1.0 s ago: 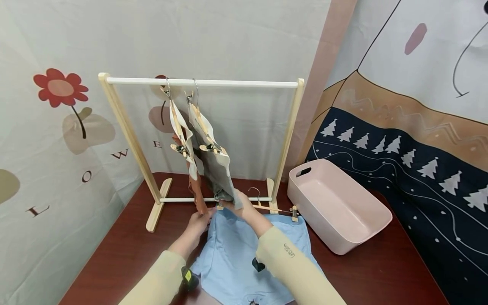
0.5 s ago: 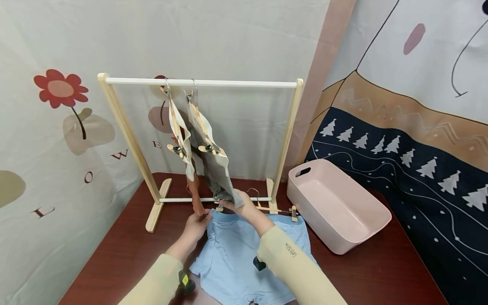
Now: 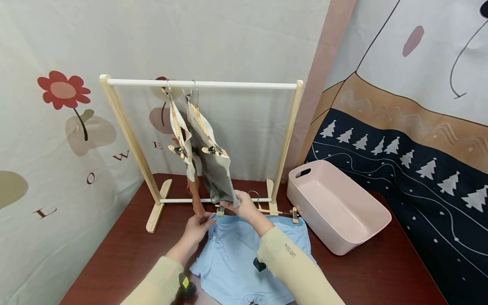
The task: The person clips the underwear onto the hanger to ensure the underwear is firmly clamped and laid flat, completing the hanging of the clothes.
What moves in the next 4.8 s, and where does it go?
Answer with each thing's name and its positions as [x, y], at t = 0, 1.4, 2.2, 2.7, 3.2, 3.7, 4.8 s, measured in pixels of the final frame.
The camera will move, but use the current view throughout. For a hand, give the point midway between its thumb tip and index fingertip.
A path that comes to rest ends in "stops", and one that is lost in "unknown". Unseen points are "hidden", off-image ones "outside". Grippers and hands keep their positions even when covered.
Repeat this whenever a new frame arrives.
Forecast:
light blue boxer shorts: [248, 258] [247, 257] [250, 256] [254, 256] [257, 255] [265, 257] [271, 259]
left hand: [207, 218] [207, 213] [204, 212] [203, 213] [219, 223] [272, 221] [286, 209]
right hand: [214, 200] [214, 199] [236, 209] [285, 223] [295, 236] stops

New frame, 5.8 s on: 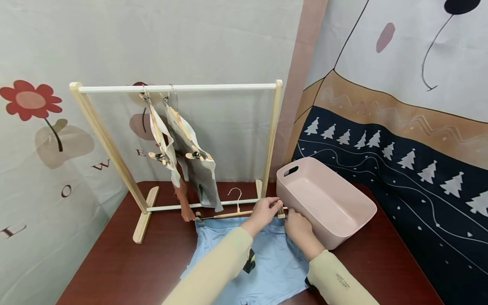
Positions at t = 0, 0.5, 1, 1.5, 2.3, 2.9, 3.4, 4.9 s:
light blue boxer shorts: [261, 261] [261, 258] [261, 256] [261, 256] [260, 256] [260, 256] [258, 257] [246, 259]
left hand: [274, 200] [273, 193] [271, 191] [270, 192] [271, 194] stops
right hand: [282, 219] [284, 217] [286, 210] [282, 208] [280, 204] [280, 206] [282, 207] [283, 214]

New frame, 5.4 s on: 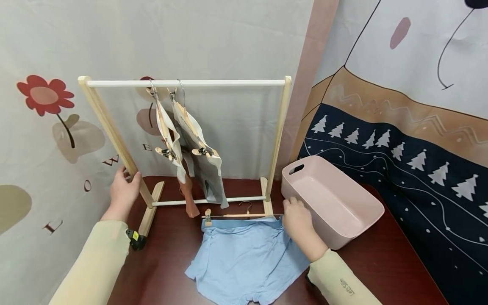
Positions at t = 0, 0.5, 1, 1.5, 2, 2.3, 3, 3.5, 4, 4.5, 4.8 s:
light blue boxer shorts: [246, 257] [246, 257] [246, 257] [244, 257] [250, 248] [251, 245] [254, 242] [259, 237] [259, 221] [262, 215] [269, 214]
wooden clip hanger: [248, 215] [247, 216] [248, 217] [251, 218] [256, 210] [257, 208] [262, 208] [266, 201] [261, 189] [267, 184] [265, 179]
right hand: [278, 211] [246, 213] [243, 217] [244, 217] [249, 209] [249, 207] [255, 209] [258, 201] [254, 188] [257, 178] [255, 171]

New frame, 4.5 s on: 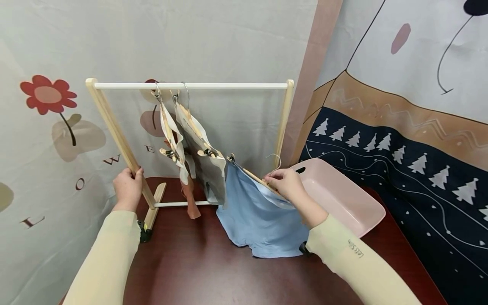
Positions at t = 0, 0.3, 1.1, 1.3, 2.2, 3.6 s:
light blue boxer shorts: [263, 216] [270, 216] [263, 173] [259, 172] [259, 174] [253, 173]
wooden clip hanger: [268, 186] [267, 181] [254, 125] [251, 121] [247, 125] [251, 124]
right hand: [258, 180] [257, 173] [241, 110] [237, 107] [236, 114] [262, 152]

